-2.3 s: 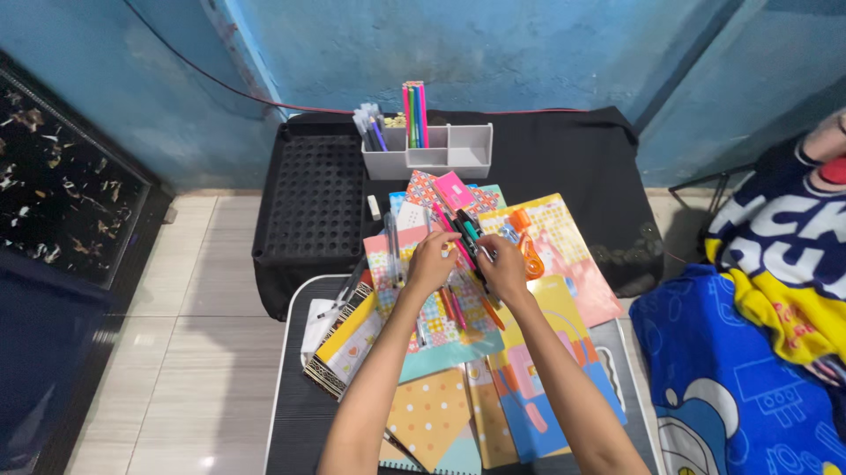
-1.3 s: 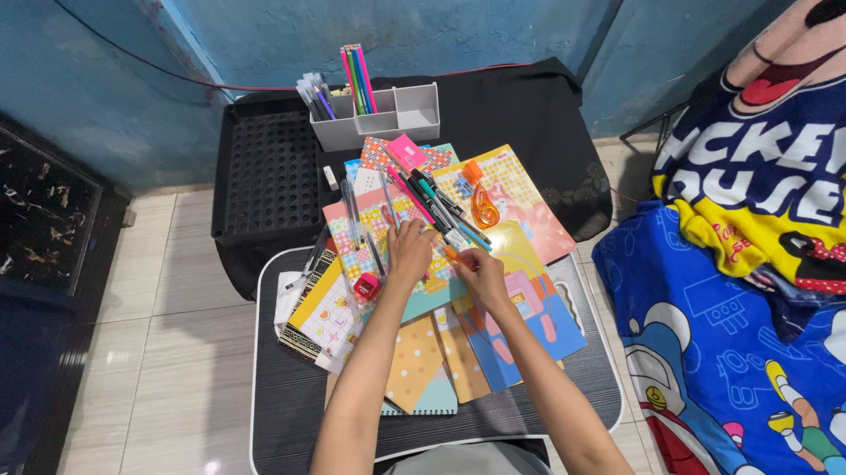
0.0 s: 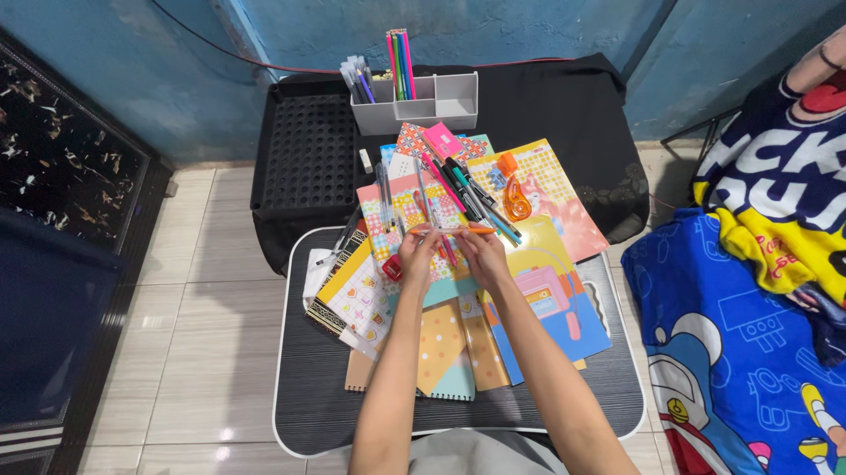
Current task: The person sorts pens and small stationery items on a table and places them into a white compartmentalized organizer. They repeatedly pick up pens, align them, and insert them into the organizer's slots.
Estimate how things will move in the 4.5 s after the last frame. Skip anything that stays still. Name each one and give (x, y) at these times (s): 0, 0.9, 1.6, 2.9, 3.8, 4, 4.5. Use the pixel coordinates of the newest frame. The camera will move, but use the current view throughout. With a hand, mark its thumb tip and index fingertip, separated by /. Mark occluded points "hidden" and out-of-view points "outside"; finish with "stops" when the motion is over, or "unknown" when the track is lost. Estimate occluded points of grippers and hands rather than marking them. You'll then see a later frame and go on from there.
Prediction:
orange and clear pen: (453, 231) (447, 229) (445, 239) (469, 219) (459, 215) (458, 209) (453, 196)
left hand: (433, 231)/(429, 224) (424, 230)/(422, 222) (413, 220)/(415, 213) (437, 229)/(441, 225) (422, 212)/(423, 206) (420, 207)/(421, 200) (414, 198)/(415, 191)
right hand: (468, 231)/(469, 223) (488, 229)/(480, 223) (472, 251)/(469, 247) (466, 224)/(468, 212) (486, 216)/(489, 207) (492, 210)/(490, 206) (487, 199)/(490, 191)

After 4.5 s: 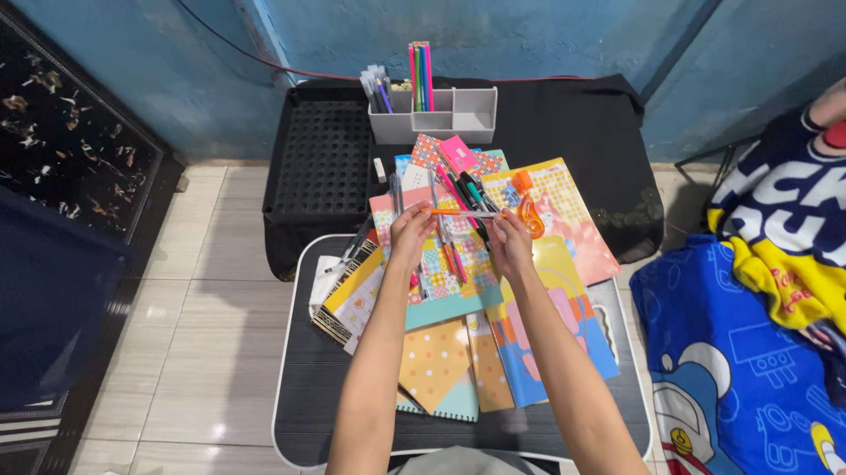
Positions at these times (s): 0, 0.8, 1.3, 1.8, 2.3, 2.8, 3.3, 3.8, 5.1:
orange and clear pen: (465, 212) (426, 89) (392, 84) (387, 87) (380, 94) stops
left hand: (427, 212)/(428, 205) (399, 105)/(396, 96) (379, 82)/(377, 71) (373, 95)/(371, 84) (377, 104)/(375, 93) (412, 149)/(410, 138) (448, 185)/(448, 174) (441, 181)/(438, 168) (414, 186)/(408, 181)
right hand: (500, 217)/(503, 209) (443, 66)/(445, 54) (388, 53)/(387, 42) (383, 75)/(383, 65) (398, 88)/(398, 79) (438, 140)/(434, 131) (472, 198)/(469, 191) (475, 220)/(479, 215) (493, 215)/(495, 207)

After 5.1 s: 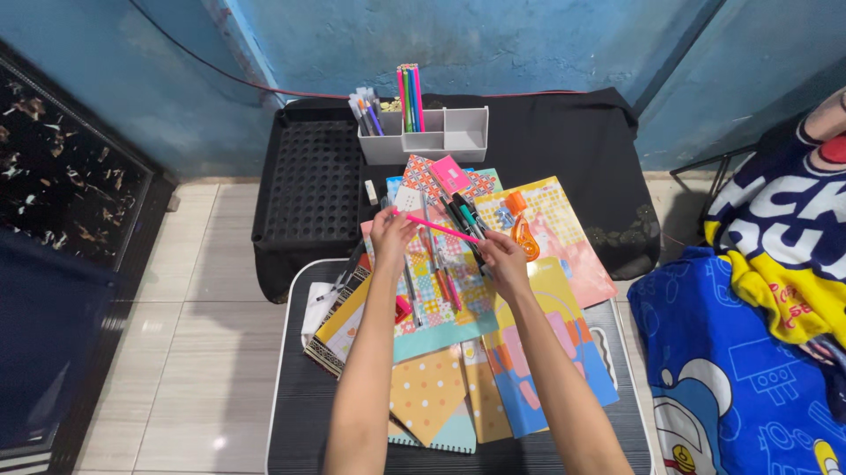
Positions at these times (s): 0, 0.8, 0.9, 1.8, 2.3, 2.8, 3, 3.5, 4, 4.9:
bright pink pen: (438, 227) (463, 254) (462, 253) (451, 241) (449, 240) (444, 236) (441, 237) (445, 261) (473, 234) (470, 253)
left hand: (402, 214)/(396, 208) (437, 253)/(435, 248) (436, 252)/(433, 245) (413, 244)/(413, 235) (408, 240)/(409, 232) (404, 236)/(405, 232) (401, 232)/(403, 226) (429, 225)/(428, 215) (437, 257)/(445, 257) (422, 256)/(430, 260)
right hand: (483, 242)/(486, 233) (457, 253)/(456, 246) (460, 253)/(459, 245) (509, 237)/(500, 236) (507, 233)/(501, 238) (499, 234)/(496, 232) (491, 240)/(488, 238) (452, 271)/(446, 266) (471, 242)/(469, 238) (495, 249)/(493, 247)

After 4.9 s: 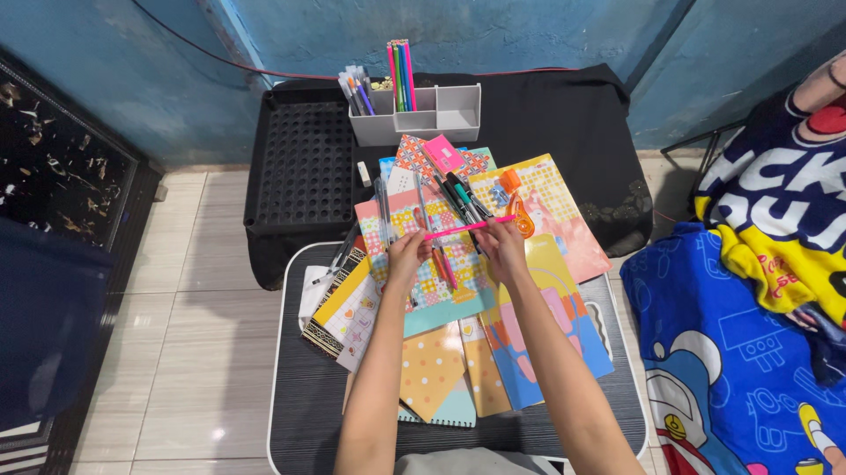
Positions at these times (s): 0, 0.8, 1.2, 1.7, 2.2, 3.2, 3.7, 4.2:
bright pink pen: (468, 227) (462, 201) (446, 119) (417, 49) (409, 58) (410, 66) stops
left hand: (420, 232)/(429, 235) (426, 228)/(426, 221) (424, 162)/(422, 151) (409, 157)/(411, 146) stops
right hand: (493, 222)/(491, 221) (489, 184)/(488, 178) (463, 90)/(466, 81) (422, 32)/(427, 22) (407, 49)/(411, 38) (409, 75)/(420, 48) (403, 79)/(418, 48) (411, 91)/(431, 56)

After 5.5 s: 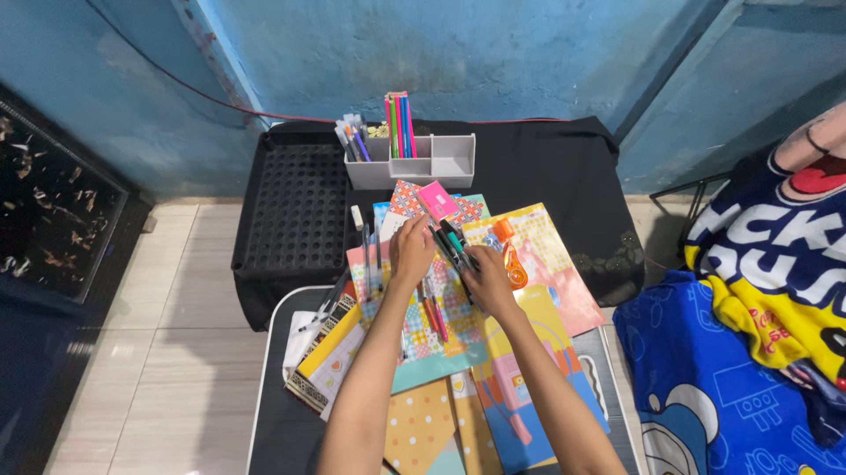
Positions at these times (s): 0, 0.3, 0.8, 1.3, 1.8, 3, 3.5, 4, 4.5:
clear pen with dark core: (406, 318) (406, 318) (406, 318) (403, 304) (406, 302) (422, 284) (423, 283) (408, 280) (403, 290)
left hand: (427, 233)/(427, 215) (412, 261)/(413, 243) (391, 286)/(391, 272) (395, 291)/(395, 273) (398, 287)/(394, 269) (387, 293)/(384, 287) (384, 289)/(381, 283) (374, 282)/(370, 265) (375, 284)/(373, 271)
right hand: (465, 272)/(466, 251) (452, 294)/(451, 276) (424, 317)/(419, 308) (402, 330)/(406, 324) (407, 325)/(408, 301) (462, 282)/(458, 270) (460, 287)/(459, 277) (455, 299)/(448, 292) (441, 326)/(432, 313)

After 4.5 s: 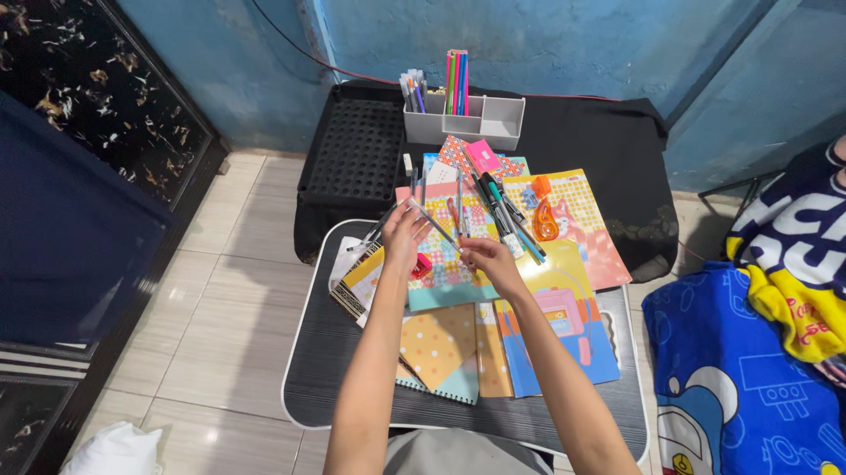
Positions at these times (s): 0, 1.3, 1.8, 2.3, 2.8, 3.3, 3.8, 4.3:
clear pen with dark core: (438, 226) (428, 73) (429, 78) (425, 88) hidden hidden hidden hidden
left hand: (414, 210)/(413, 200) (424, 89)/(426, 77) (423, 98)/(423, 85) (418, 108)/(419, 98) (412, 131)/(414, 120) (402, 181)/(405, 171) (365, 222)/(367, 214) (354, 249)/(355, 235)
right hand: (467, 253)/(461, 243) (434, 80)/(435, 72) (431, 85)/(434, 81) (431, 91)/(434, 85) (442, 117)/(444, 109) (427, 175)/(427, 172) (390, 213)/(390, 211) (382, 222)/(382, 223)

